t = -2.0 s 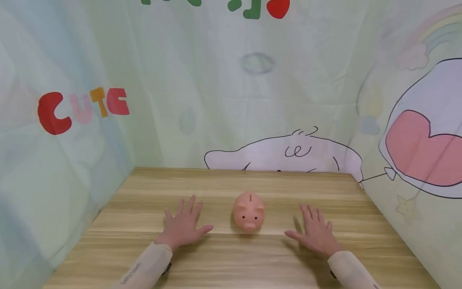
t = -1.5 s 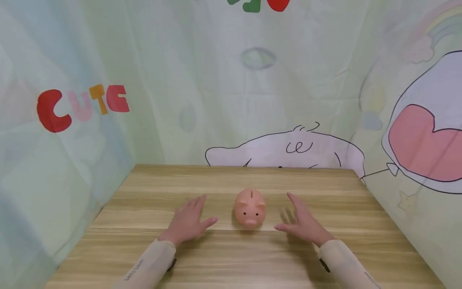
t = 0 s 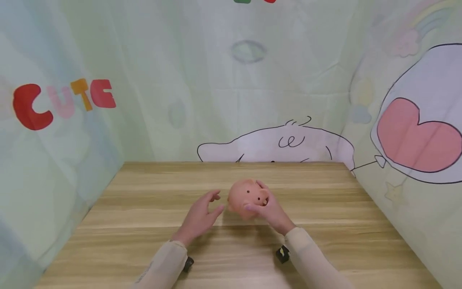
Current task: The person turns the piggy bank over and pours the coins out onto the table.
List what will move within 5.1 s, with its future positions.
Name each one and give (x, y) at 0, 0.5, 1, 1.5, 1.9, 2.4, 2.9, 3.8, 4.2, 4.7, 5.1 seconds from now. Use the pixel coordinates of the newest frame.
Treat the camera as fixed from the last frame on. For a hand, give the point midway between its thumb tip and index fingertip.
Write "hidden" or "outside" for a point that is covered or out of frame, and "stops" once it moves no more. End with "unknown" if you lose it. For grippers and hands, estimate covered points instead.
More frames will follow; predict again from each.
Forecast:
pink piggy bank: (247, 198) (248, 194) (249, 198) (249, 199) (248, 200) (249, 201) (249, 204) (245, 206) stops
round black plug: hidden (235, 197) (237, 199) (238, 200) (236, 201) (236, 200) (206, 207) (193, 223) stops
left hand: (214, 196) (222, 195) (228, 198) (230, 200) (229, 198) (227, 198) (197, 204) (224, 199) (226, 197) (225, 195) (226, 204)
right hand: (241, 191) (248, 186) (247, 192) (247, 196) (245, 196) (246, 196) (247, 192) (237, 198) (240, 195) (241, 197) (241, 204)

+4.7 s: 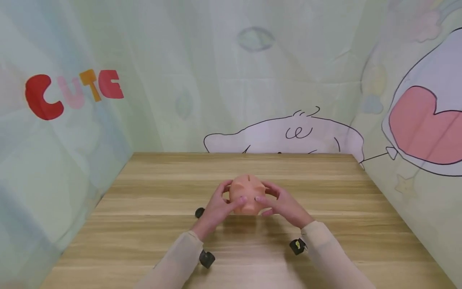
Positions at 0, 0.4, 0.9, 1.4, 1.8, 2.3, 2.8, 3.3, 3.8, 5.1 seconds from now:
left hand: (231, 187) (233, 195) (233, 194) (233, 193) (233, 192) (232, 192) (234, 192) (236, 191) (234, 197) (237, 192)
right hand: (247, 189) (248, 195) (250, 195) (251, 194) (252, 193) (255, 196) (257, 196) (256, 192) (254, 193) (255, 188)

